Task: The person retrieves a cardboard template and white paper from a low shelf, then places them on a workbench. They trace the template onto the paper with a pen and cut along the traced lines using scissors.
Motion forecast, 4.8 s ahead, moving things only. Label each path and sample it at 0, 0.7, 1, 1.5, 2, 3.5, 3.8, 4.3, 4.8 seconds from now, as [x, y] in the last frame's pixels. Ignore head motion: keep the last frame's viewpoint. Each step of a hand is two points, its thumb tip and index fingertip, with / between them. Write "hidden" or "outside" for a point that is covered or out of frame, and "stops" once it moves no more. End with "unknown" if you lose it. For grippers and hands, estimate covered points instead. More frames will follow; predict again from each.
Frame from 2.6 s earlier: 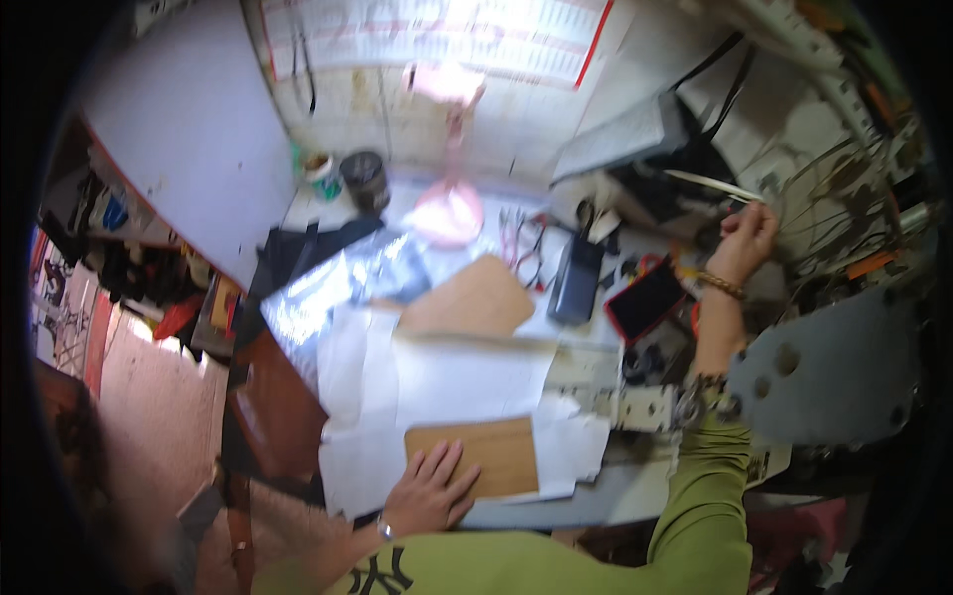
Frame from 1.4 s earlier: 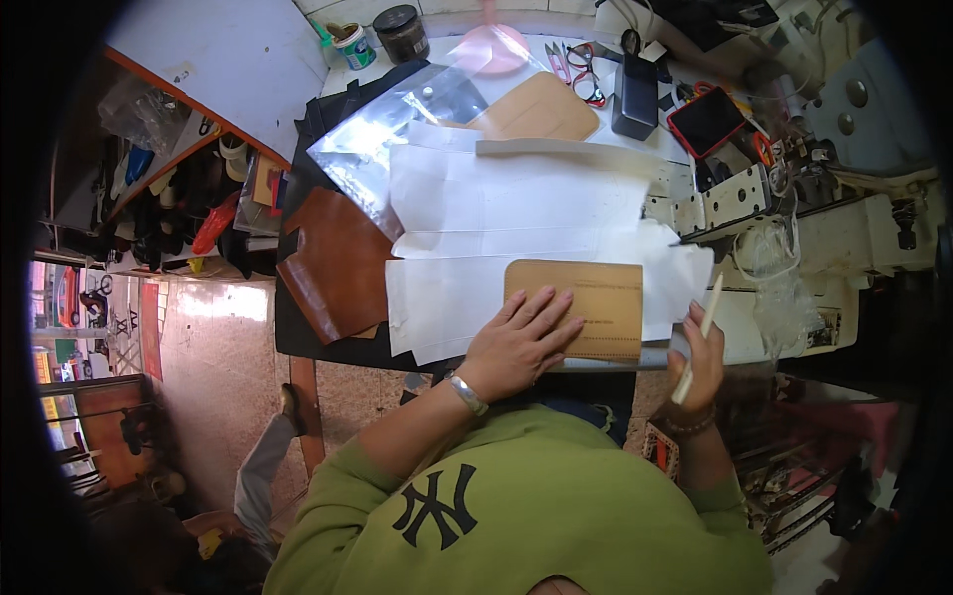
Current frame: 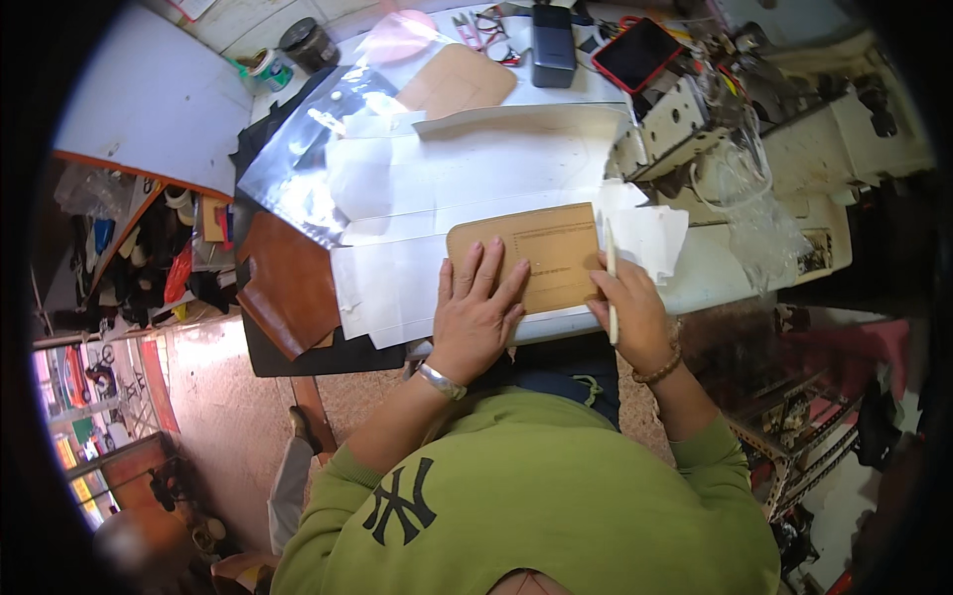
white pen: [610, 283] [609, 269] [607, 280] [609, 288] [611, 285] [617, 288] [617, 288] [516, 284] [493, 282]
left hand: [519, 308]/[523, 261] [466, 272]/[467, 227] [500, 291]/[502, 255] [501, 300]/[510, 266] [491, 289]/[498, 256] [542, 301]/[545, 261] [538, 303]/[544, 261] [547, 302]/[550, 259] [554, 292]/[539, 249]
right hand: [599, 302]/[600, 272] [589, 290]/[592, 260] [589, 299]/[590, 267] [594, 301]/[592, 277] [599, 298]/[597, 275] [600, 299]/[598, 278] [601, 299]/[598, 279] [501, 302]/[484, 277] [466, 313]/[474, 300]

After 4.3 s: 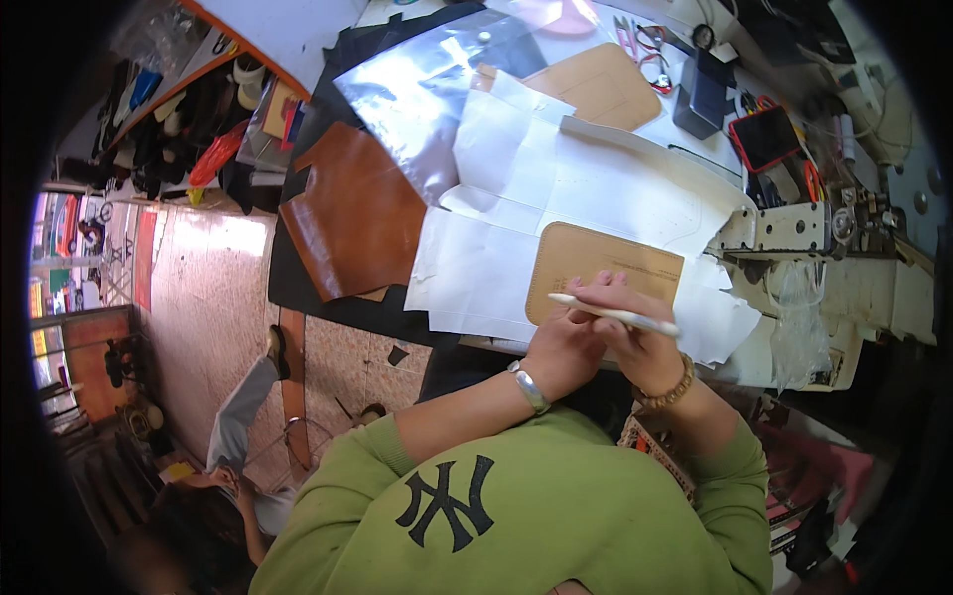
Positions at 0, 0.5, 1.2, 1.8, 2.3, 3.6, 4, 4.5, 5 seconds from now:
white pen: [614, 314] [581, 299] [544, 335] [541, 303] [557, 250] [602, 200] [660, 227] [706, 248] [726, 264]
brown cardboard template with printed text: [605, 274] [608, 270] [611, 267] [610, 264] [612, 295] [601, 284] stops
left hand: [608, 330]/[629, 293] [618, 323]/[622, 279] [621, 333]/[626, 298] [617, 323]/[627, 283] [611, 342]/[626, 313] [613, 330]/[633, 298] [612, 330]/[633, 299] [614, 322]/[641, 291] [614, 318]/[654, 282]
right hand: [590, 325]/[585, 294] [541, 318]/[552, 308] [538, 328]/[535, 320] [521, 322]/[533, 300] [529, 269]/[539, 255] [569, 214]/[577, 204] [625, 232]/[633, 225] [676, 244]/[682, 244] [695, 254]/[696, 244]

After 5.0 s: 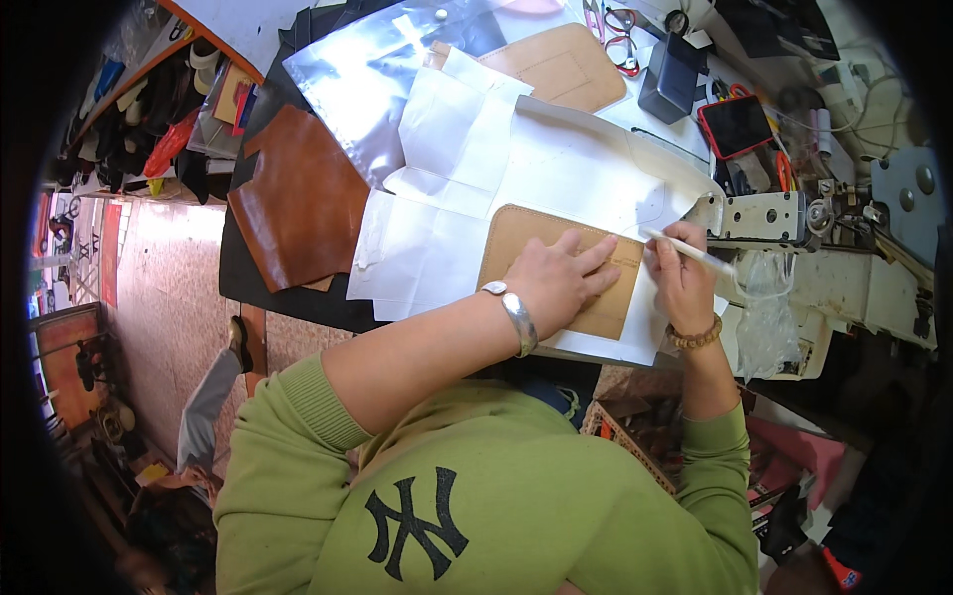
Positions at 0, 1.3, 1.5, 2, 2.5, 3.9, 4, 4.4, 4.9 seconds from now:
white pen: [691, 251] [617, 342] [712, 233] [616, 336] stops
brown cardboard template with printed text: [561, 271] [550, 325] [557, 283] stops
white paper (unfolded carton): [529, 202] [523, 228] [540, 218] [522, 215] stops
left hand: [572, 305]/[613, 268] [551, 318]/[578, 291] [555, 318]/[586, 295] [559, 316]/[591, 292] [555, 317]/[594, 295] [570, 320]/[600, 290] [571, 320]/[600, 290] [564, 320]/[598, 290] [558, 319]/[595, 291]
right hand: [658, 241]/[659, 231] [616, 336]/[605, 313] [709, 216]/[712, 196] [600, 327]/[621, 304] [602, 331]/[625, 307] [610, 324]/[627, 301] [610, 325]/[628, 303] [608, 327]/[627, 303] [602, 331]/[623, 305]

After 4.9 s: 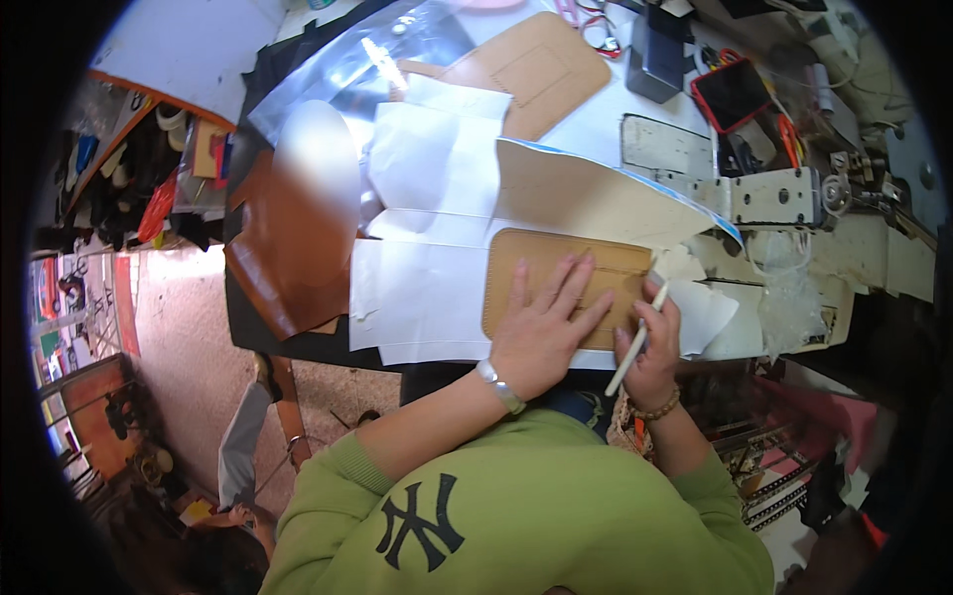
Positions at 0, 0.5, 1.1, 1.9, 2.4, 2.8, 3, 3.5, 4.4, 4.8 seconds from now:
white pen: [637, 339] [674, 321] [581, 216] [615, 226] [687, 251] [700, 264] [700, 268] [693, 300] [554, 373] [538, 374]
left hand: [572, 326]/[606, 293] [574, 325]/[601, 298] [576, 330]/[590, 312] [581, 326]/[603, 303] [590, 321]/[616, 282] [589, 314]/[626, 277] [587, 310]/[629, 277] [589, 306]/[627, 277] [582, 311]/[622, 286] [587, 320]/[627, 286]
right hand: [619, 330]/[637, 303] [637, 304]/[638, 266] [535, 229]/[538, 220] [579, 232]/[580, 228] [651, 247]/[653, 246] [664, 254]/[667, 251] [667, 256]/[670, 254] [664, 283]/[667, 278] [517, 354]/[515, 344] [504, 350]/[499, 341]

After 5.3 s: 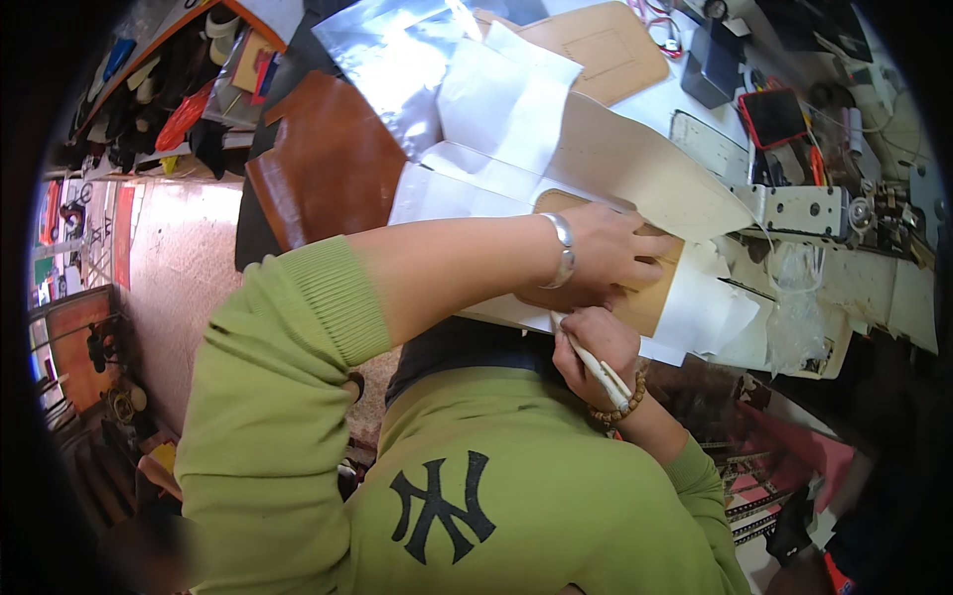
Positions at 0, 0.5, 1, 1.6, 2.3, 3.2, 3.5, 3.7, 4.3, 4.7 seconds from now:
white pen: [591, 363] [680, 375] [678, 350] [674, 336] [682, 330] [679, 335] [668, 337] stops
brown cardboard template with printed text: [603, 263] [596, 264] [594, 262] [596, 270] [599, 270] [595, 278] [590, 274] stops
left hand: [606, 297]/[651, 273] [598, 300]/[653, 275] [597, 297]/[641, 270] [602, 310]/[622, 262] [596, 317]/[613, 290] [602, 341]/[619, 289] [593, 341]/[612, 284] [590, 336]/[611, 279] stops
right hand: [562, 332]/[568, 328] [651, 346]/[659, 348] [670, 323]/[678, 300] [651, 310]/[672, 286] [663, 298]/[679, 275] [661, 304]/[674, 283] [652, 309]/[666, 287] stops

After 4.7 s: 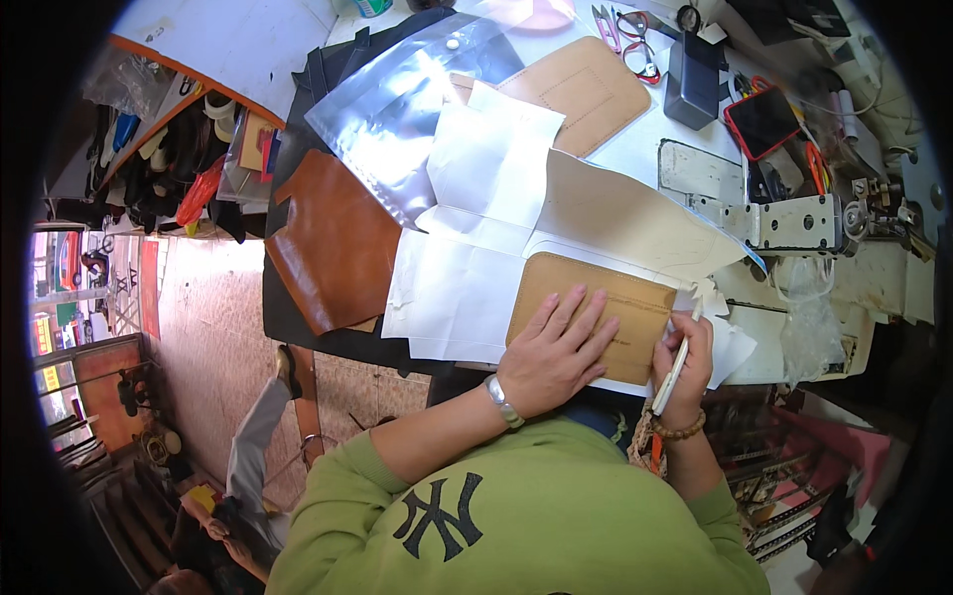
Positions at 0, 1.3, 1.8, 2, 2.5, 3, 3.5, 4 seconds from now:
white pen: [675, 366] [686, 368] [682, 369] [679, 367] [677, 368] [677, 370] [677, 371] [688, 380]

